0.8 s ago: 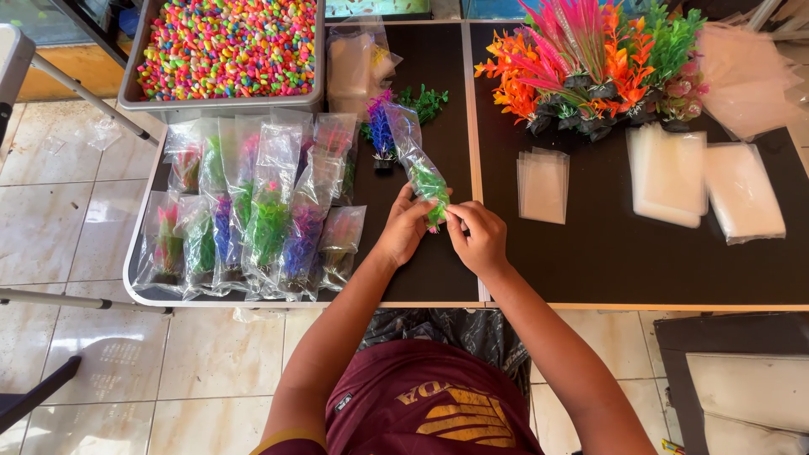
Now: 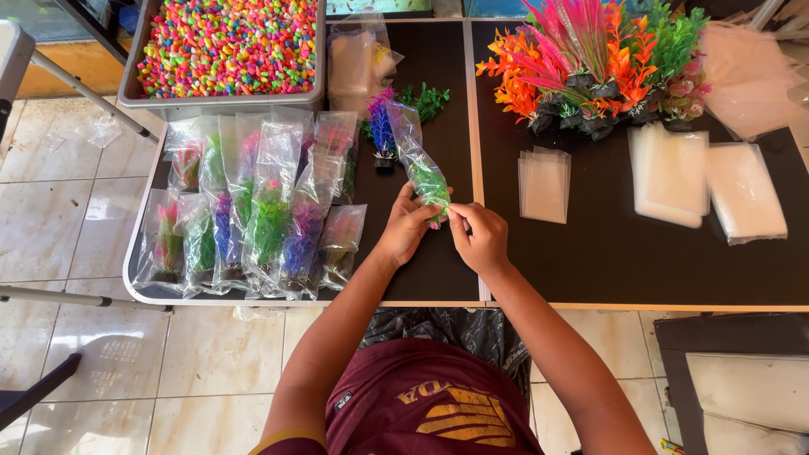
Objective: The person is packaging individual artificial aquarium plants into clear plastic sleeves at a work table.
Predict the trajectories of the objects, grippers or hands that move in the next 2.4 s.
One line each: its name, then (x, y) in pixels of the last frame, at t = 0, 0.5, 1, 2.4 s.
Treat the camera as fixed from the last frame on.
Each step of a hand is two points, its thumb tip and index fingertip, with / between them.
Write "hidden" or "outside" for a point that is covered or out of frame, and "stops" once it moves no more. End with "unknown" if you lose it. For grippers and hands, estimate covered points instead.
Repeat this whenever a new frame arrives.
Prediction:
left hand: (443, 207)/(427, 174) (441, 206)/(425, 174) (443, 204)/(423, 173) (448, 217)/(456, 186)
right hand: (454, 209)/(450, 209) (452, 208)/(458, 196) (451, 207)/(449, 206) (460, 210)/(464, 217)

